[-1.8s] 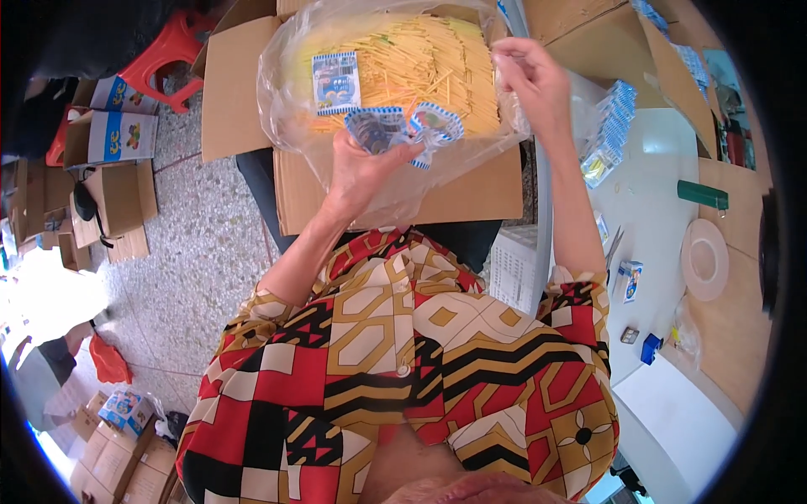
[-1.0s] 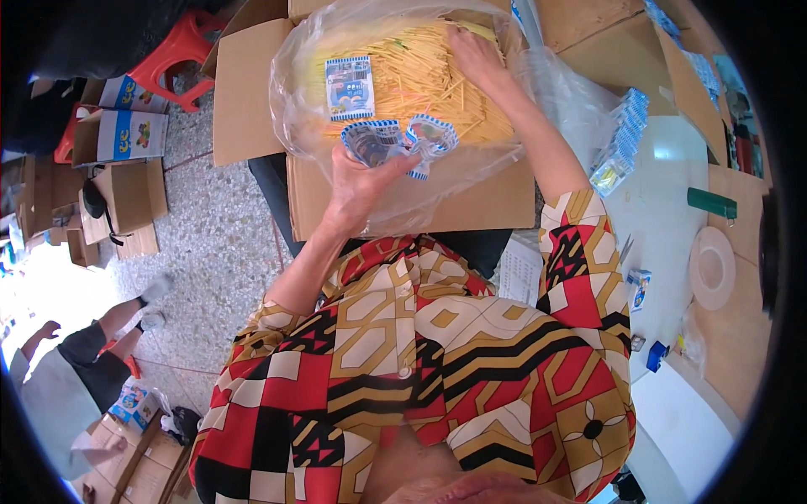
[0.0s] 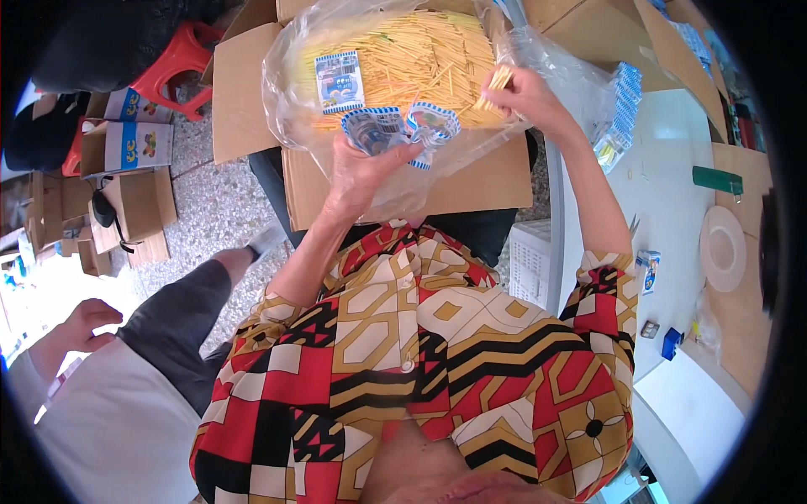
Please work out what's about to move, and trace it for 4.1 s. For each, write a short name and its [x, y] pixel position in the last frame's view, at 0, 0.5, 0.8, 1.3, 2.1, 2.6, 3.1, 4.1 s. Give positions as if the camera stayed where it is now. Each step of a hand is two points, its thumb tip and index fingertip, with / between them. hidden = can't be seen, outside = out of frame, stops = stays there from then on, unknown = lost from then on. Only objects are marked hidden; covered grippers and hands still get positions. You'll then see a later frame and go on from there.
stack of empty blue-striped packets: [373, 130] [387, 124] [389, 127] [391, 110] [410, 108] [382, 103] [396, 117] [437, 120]
blue-striped snack packet: [430, 129] [441, 126] [440, 129] [446, 107] [448, 122] [447, 106] [510, 116] hidden
bunch of yellow sticks: [494, 88] [480, 91] [473, 93] [445, 92] [446, 106] [447, 117] [500, 122] hidden
left hand: [417, 143]/[409, 125] [423, 141]/[419, 119] [423, 144]/[420, 118] [429, 130]/[423, 110] [442, 138]/[429, 106] [439, 127]/[423, 90] [426, 124]/[424, 112] [449, 129]/[458, 130]
right hand: [486, 99]/[486, 97] [461, 112]/[461, 100] [452, 119]/[453, 108] [470, 101]/[458, 85] [483, 105]/[477, 99] [490, 91]/[484, 83] [538, 114]/[523, 102] [578, 129]/[580, 115]

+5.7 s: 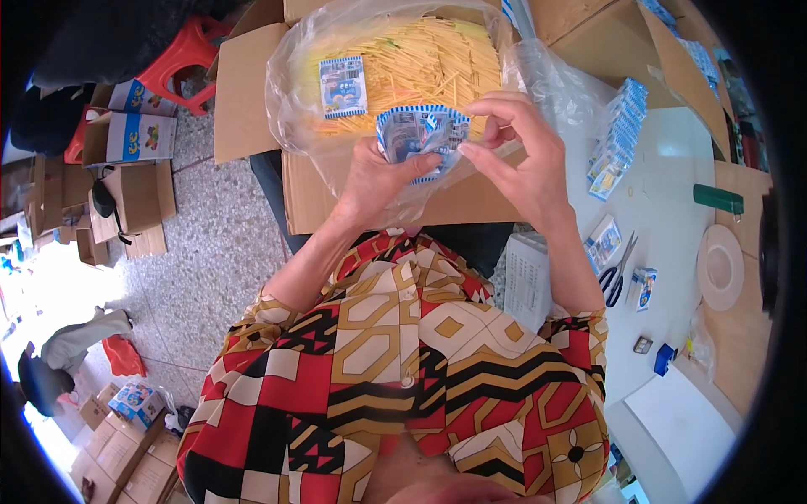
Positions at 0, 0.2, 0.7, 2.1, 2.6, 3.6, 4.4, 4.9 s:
stack of empty blue-striped packets: [406, 134] [405, 137] [407, 140] [424, 165] [420, 163] [399, 146] [354, 135] [356, 133]
blue-striped snack packet: [446, 136] [444, 141] [446, 146] [459, 174] [445, 175] [432, 160] [392, 138] [395, 137]
left hand: [435, 162]/[434, 138] [439, 162]/[436, 141] [437, 165]/[436, 147] [444, 190]/[444, 176] [437, 181]/[437, 177] [430, 169]/[429, 153] [393, 155]/[386, 131] [397, 155]/[390, 133]
right hand: [467, 145]/[474, 115] [465, 156]/[463, 122] [476, 161]/[478, 140] [473, 195]/[469, 178] [454, 190]/[457, 180] [446, 171]/[448, 153] [425, 47]/[427, 33] [431, 40]/[426, 30]

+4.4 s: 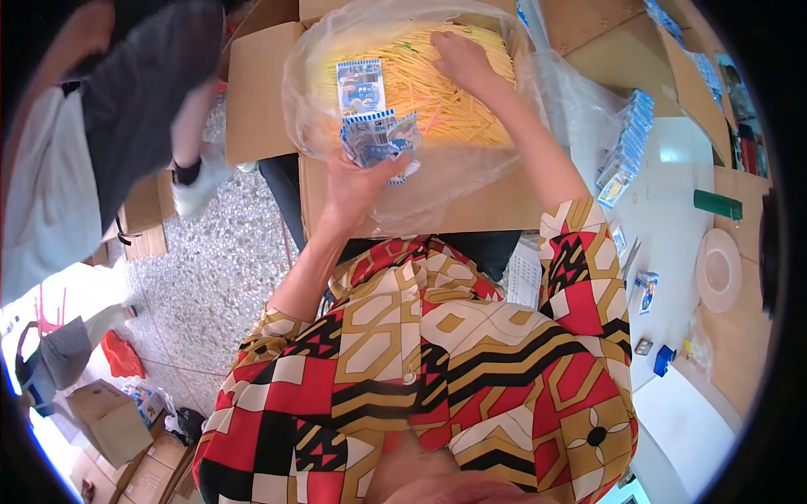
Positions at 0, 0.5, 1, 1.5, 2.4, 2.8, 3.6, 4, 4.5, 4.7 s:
stack of empty blue-striped packets: [367, 137] [370, 135] [378, 135] [406, 132] [427, 124] [417, 115] [410, 94] [402, 91] [371, 81] [366, 83]
blue-striped snack packet: [403, 141] [406, 141] [414, 140] [439, 140] [455, 130] [451, 126] [441, 107] [435, 101] [409, 82] [406, 85]
bunch of yellow sticks: hidden hidden [488, 102] [511, 84] [479, 83] [456, 109] [449, 80] [453, 81] [410, 61] [405, 64]
single yellow stick: hidden hidden hidden hidden hidden [431, 121] [400, 174] stops
left hand: [404, 157]/[397, 134] [407, 158]/[401, 137] [416, 158]/[410, 135] [435, 155]/[431, 137] [447, 146]/[445, 136] [445, 142]/[440, 115] [441, 122]/[436, 99] [435, 118]/[429, 96] [412, 107]/[406, 88] [407, 107]/[401, 89]
right hand: [433, 58]/[436, 46] [439, 52]/[435, 43] [481, 109]/[485, 109] [500, 92]/[491, 89] [460, 108]/[463, 94] [478, 100]/[471, 95] [480, 67]/[475, 58] [491, 65]/[483, 50] [471, 84]/[466, 65] [402, 164]/[409, 137]

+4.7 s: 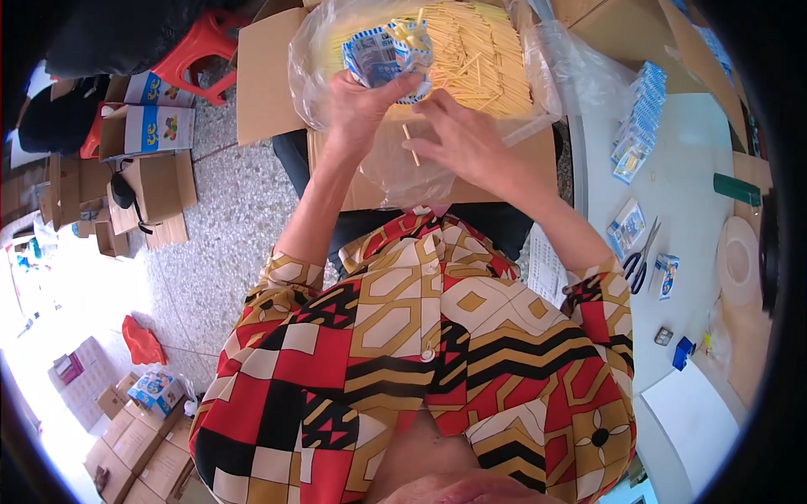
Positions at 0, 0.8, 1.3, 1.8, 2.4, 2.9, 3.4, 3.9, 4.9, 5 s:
stack of empty blue-striped packets: [371, 57] [388, 69] [383, 83] [420, 80] [431, 85] [428, 75] [581, 156] [581, 157] [528, 107] [527, 110]
blue-striped snack packet: [412, 57] [426, 71] [422, 87] [457, 87] [470, 102] [596, 105] [621, 152] [609, 163] [630, 166] [631, 167]
bunch of yellow sticks: [410, 35] [427, 56] [421, 73] [455, 77] [465, 86] [608, 96] [630, 145] [615, 157] hidden hidden
single yellow stick: [411, 145] hidden hidden [490, 60] hidden hidden hidden hidden hidden hidden
left hand: [415, 79]/[408, 61] [423, 91]/[417, 74] [423, 106]/[416, 84] [446, 104]/[441, 92] [472, 121]/[467, 93] [453, 94]/[454, 82] [586, 167]/[589, 154] [584, 166]/[584, 159] [543, 128]/[544, 120] [540, 130]/[542, 122]
right hand: [413, 138]/[420, 110] [435, 113]/[441, 109] [448, 152]/[448, 148] [504, 58]/[506, 46] [501, 96]/[490, 73] [618, 111]/[621, 103] [644, 167]/[646, 159] [629, 174]/[630, 169] [625, 138]/[630, 129] [585, 128]/[592, 118]

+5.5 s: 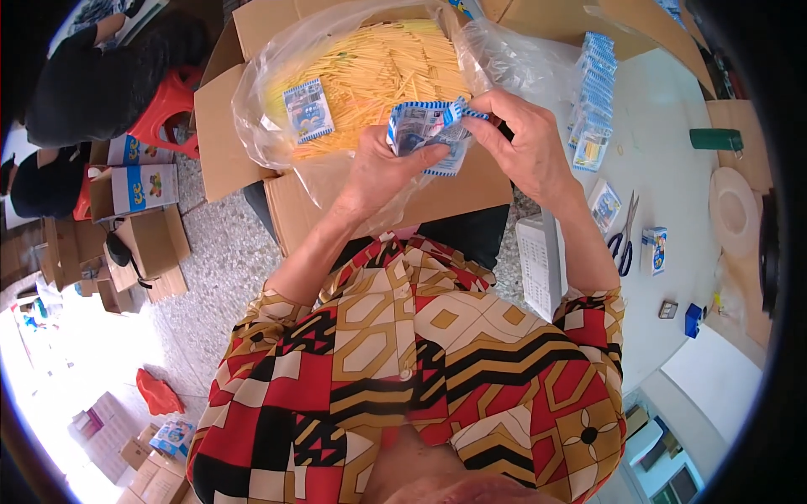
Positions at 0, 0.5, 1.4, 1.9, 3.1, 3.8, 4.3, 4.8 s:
stack of empty blue-striped packets: [416, 129] [384, 134] [318, 150] hidden [352, 136] [354, 128] [353, 117] [382, 124]
blue-striped snack packet: [455, 132] [423, 137] [352, 139] hidden [392, 133] [390, 131] [394, 119] [564, 127]
bunch of yellow sticks: hidden hidden hidden hidden [415, 77] [383, 106] [394, 104] [558, 132]
left hand: [445, 149]/[445, 133] [425, 158]/[415, 124] [359, 154]/[347, 135] unknown
right hand: [464, 126]/[473, 111] [451, 144]/[451, 123] [381, 67]/[386, 58] [377, 60]/[374, 58] [409, 104]/[406, 94] [400, 96]/[388, 90] [437, 99]/[419, 84] [589, 128]/[584, 118]

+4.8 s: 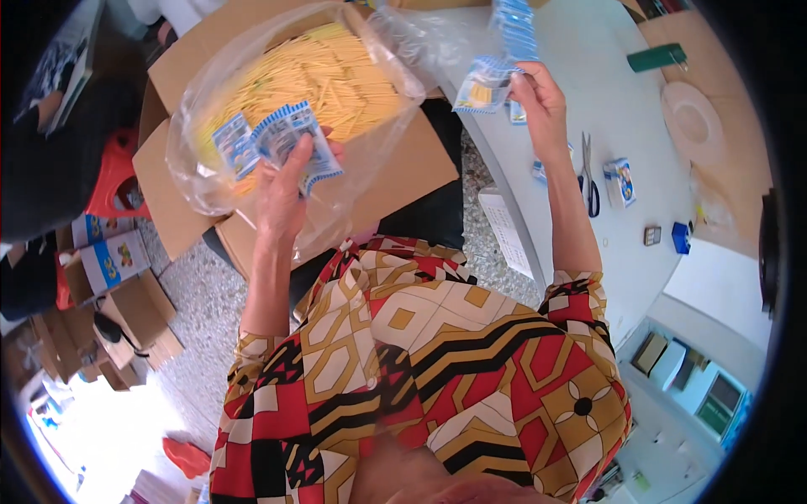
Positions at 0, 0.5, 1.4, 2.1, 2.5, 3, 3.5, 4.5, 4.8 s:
stack of empty blue-striped packets: [296, 142] [305, 140] [305, 148] [328, 186] [345, 192] [347, 192] [329, 186] [245, 196] [246, 199]
blue-striped snack packet: [485, 86] [523, 102] [501, 104] stops
blue-striped snack packet: hidden hidden [330, 140] [355, 174] [363, 185] [365, 179] [350, 178] [283, 174] [285, 174]
bunch of yellow sticks: [480, 93] [522, 108] [510, 107] stops
left hand: [307, 137]/[319, 128] [322, 140]/[328, 129] [341, 152]/[331, 143] [354, 188]/[351, 186] [364, 196]/[361, 192] [363, 200]/[358, 193] [350, 189]/[345, 178] [279, 188]/[268, 176] [282, 190]/[271, 177]
right hand: [514, 79]/[507, 71] [539, 88]/[536, 83] [341, 154]/[341, 135] [375, 176]/[369, 171] [383, 188]/[372, 178] [390, 181]/[368, 176] [362, 178]/[348, 172] [293, 91]/[285, 81] [292, 90]/[284, 82]

